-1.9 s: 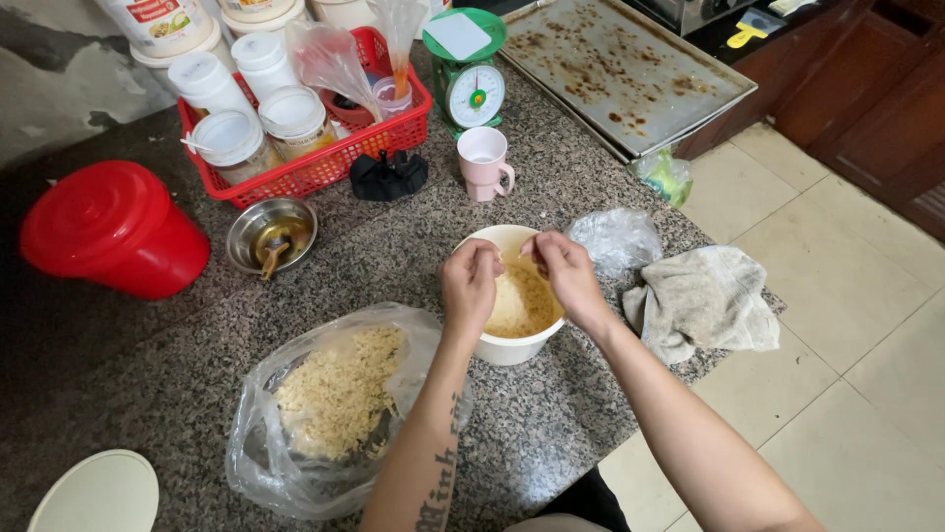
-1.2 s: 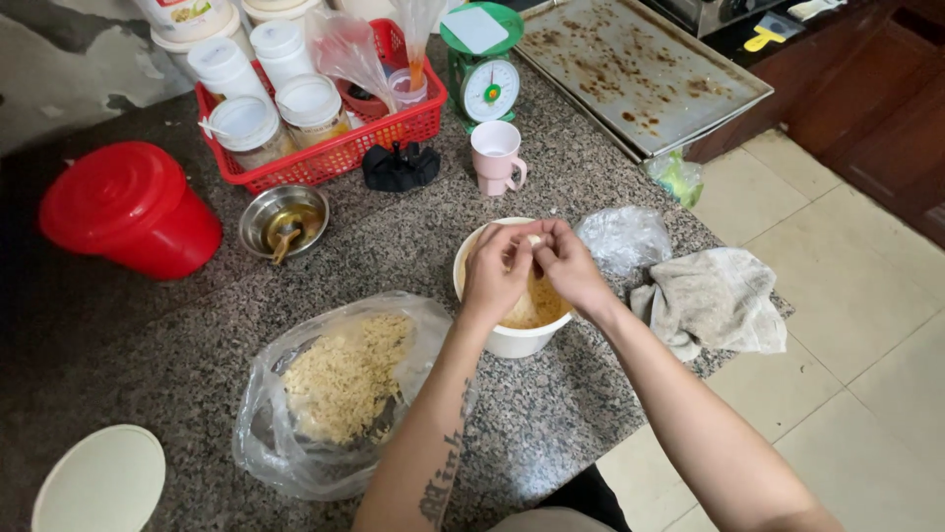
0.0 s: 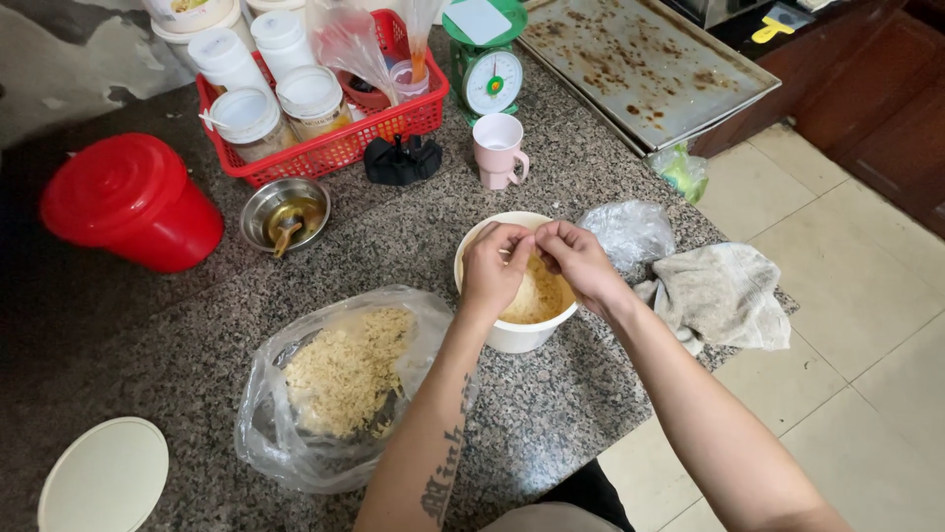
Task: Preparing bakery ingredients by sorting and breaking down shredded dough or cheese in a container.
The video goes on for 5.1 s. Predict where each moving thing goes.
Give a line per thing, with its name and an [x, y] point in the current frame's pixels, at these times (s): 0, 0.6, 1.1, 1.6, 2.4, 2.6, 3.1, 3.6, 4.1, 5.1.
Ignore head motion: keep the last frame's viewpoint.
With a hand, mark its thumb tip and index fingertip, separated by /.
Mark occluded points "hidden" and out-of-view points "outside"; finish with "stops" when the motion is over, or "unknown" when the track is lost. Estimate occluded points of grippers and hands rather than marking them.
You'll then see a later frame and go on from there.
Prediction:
left hand: [529, 238]/[526, 234] [521, 237]/[518, 236] [523, 238]/[519, 238] [521, 236]/[517, 239] [545, 260]/[542, 235] [537, 252]/[534, 243] [512, 240]/[513, 241] [497, 236]/[497, 238] [518, 246]/[513, 245] [500, 235]/[500, 236]
right hand: [540, 234]/[533, 240] [535, 238]/[530, 241] [536, 238]/[532, 241] [536, 243]/[533, 244] [550, 234]/[538, 215] [547, 236]/[532, 222] [539, 241]/[526, 239] [533, 243]/[529, 246] [528, 249]/[527, 250] [543, 234]/[537, 239]

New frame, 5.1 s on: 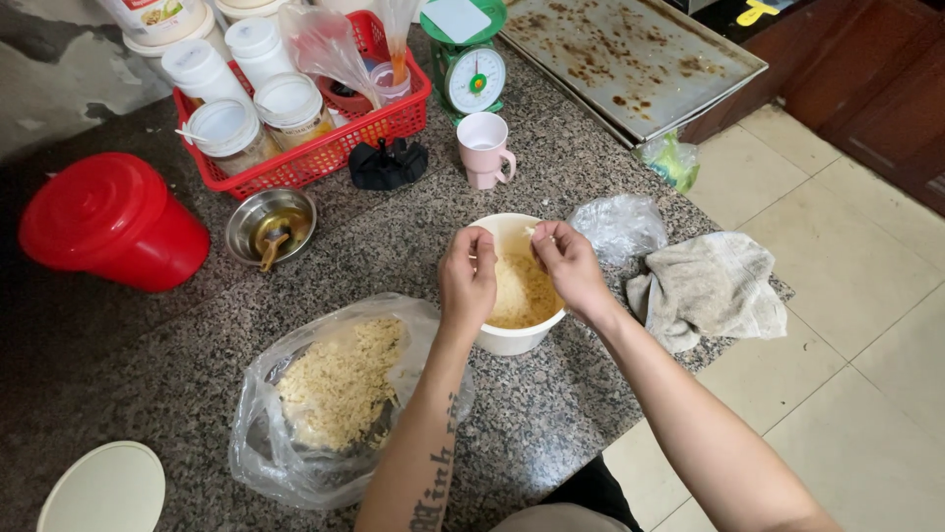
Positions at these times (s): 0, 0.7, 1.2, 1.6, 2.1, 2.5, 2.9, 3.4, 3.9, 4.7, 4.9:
small clump of pale cheese shreds: [529, 232] [515, 242] [514, 242] [526, 234] [512, 242] [540, 244] [529, 246] [526, 248] [532, 252] [517, 240] [514, 244]
left hand: [489, 239]/[490, 239] [512, 245]/[506, 245] [509, 245]/[503, 245] [492, 240]/[490, 240] [504, 244]/[501, 244] [502, 243]/[492, 241] [511, 248]/[506, 243] [519, 255]/[517, 244] [505, 244]/[505, 239] [499, 243]/[496, 243] [506, 246]/[500, 249]
right hand: [533, 234]/[528, 240] [523, 245]/[524, 246] [517, 249]/[518, 249] [537, 233]/[533, 238] [522, 245]/[518, 246] [521, 253]/[521, 241] [526, 250]/[516, 243] [528, 245]/[516, 222] [516, 252]/[514, 253] [526, 243]/[521, 247] [520, 250]/[517, 252]

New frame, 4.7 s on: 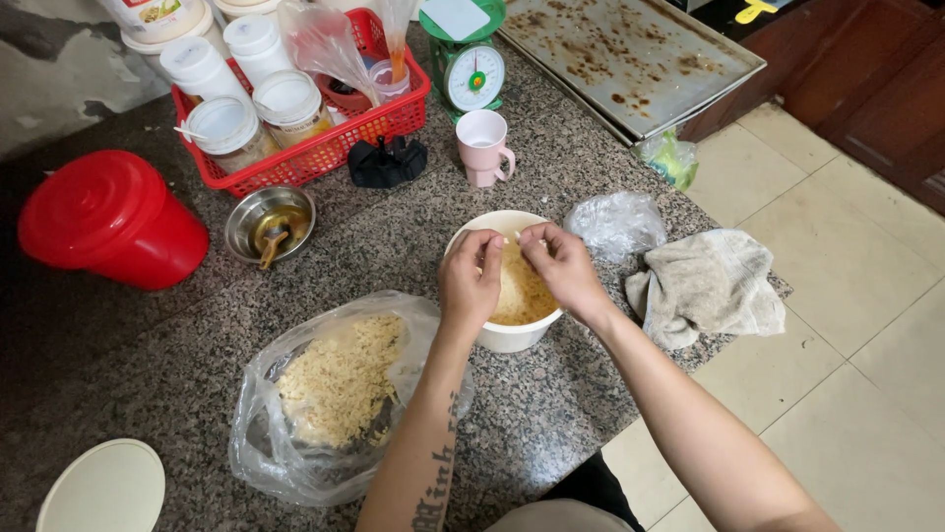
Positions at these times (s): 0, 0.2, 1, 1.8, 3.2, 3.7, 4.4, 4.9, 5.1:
left hand: [498, 239]/[495, 240] [505, 243]/[499, 246] [505, 245]/[503, 245] [509, 248]/[502, 247] [499, 246]/[492, 246] [503, 246]/[493, 244] [514, 249]/[509, 245] [512, 245]/[508, 242] [492, 239]/[491, 237]
right hand: [525, 240]/[521, 244] [519, 247]/[516, 249] [518, 248]/[518, 245] [517, 248]/[516, 248] [520, 242]/[518, 244] [528, 235]/[519, 234] [526, 242]/[526, 222] stops

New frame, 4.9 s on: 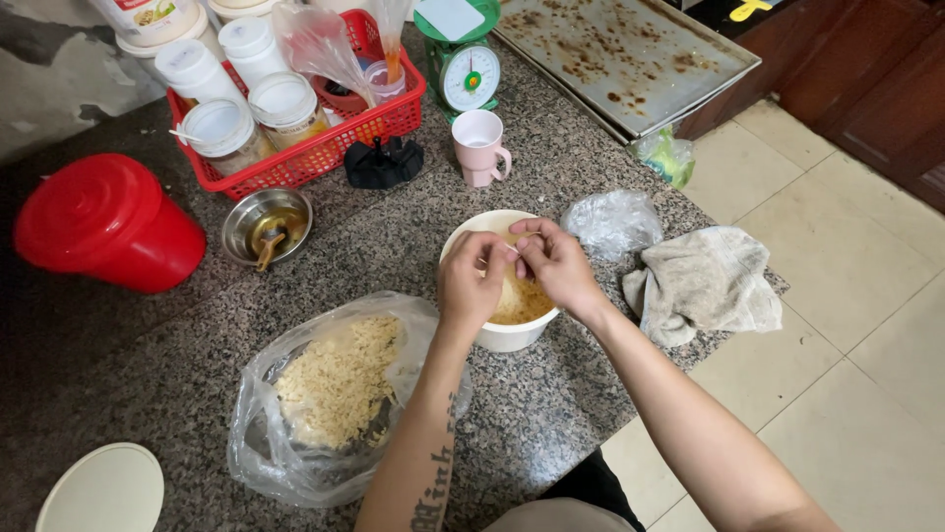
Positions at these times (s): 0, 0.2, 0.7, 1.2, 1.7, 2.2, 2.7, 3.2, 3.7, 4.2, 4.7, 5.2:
small clump of pale cheese shreds: [512, 248] [517, 251] [509, 243] [506, 239] [506, 243] [510, 242] [507, 246] [524, 232] [510, 240] [508, 243] [521, 241] [520, 236]
left hand: [508, 248]/[504, 245] [488, 242]/[487, 240] [500, 243]/[499, 241] [491, 240]/[488, 238] [497, 243]/[494, 241] [498, 244]/[493, 244] [498, 245]/[493, 246] [476, 237]/[474, 235] [507, 249]/[502, 246] [503, 247]/[500, 247] [488, 238]/[485, 240] [499, 245]/[493, 245]
right hand: [522, 240]/[515, 230] [527, 235]/[517, 228] [523, 237]/[513, 238] [521, 238]/[518, 247] [509, 253]/[506, 247] [515, 244]/[510, 249] [508, 252]/[509, 253] [531, 231]/[525, 236] [515, 250]/[515, 246] [512, 251]/[512, 248] [527, 231]/[522, 237] [524, 234]/[520, 240]

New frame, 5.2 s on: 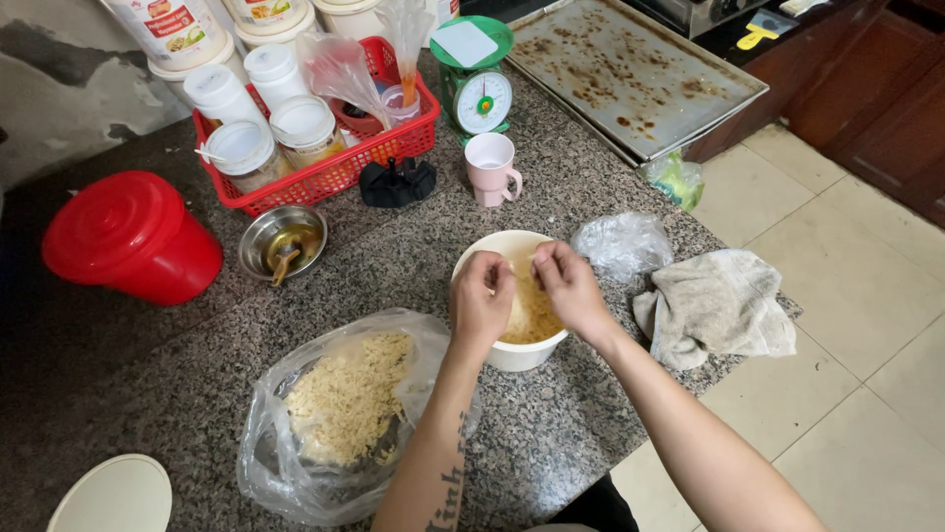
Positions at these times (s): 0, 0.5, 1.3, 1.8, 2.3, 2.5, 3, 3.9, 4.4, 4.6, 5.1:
small clump of pale cheese shreds: [532, 259] [522, 265] [518, 256] [517, 263] [519, 264] [525, 263] [521, 264] [557, 257] [529, 266] [535, 265] [525, 263]
left hand: [511, 267]/[505, 268] [517, 267]/[512, 264] [507, 260]/[506, 257] [501, 259]/[500, 257] [514, 264]/[512, 260] [517, 266]/[513, 264] [517, 266]/[511, 264] [483, 255]/[485, 256] [525, 273]/[520, 261] [512, 262]/[507, 261] [515, 263]/[510, 263]
right hand: [535, 257]/[531, 263] [528, 268]/[525, 265] [538, 263]/[524, 256] [531, 267]/[528, 268] [524, 271]/[523, 272] [529, 265]/[524, 268] [524, 270]/[523, 271] [541, 255]/[541, 254] [530, 266]/[521, 245] [535, 266]/[523, 249] [531, 266]/[520, 259]

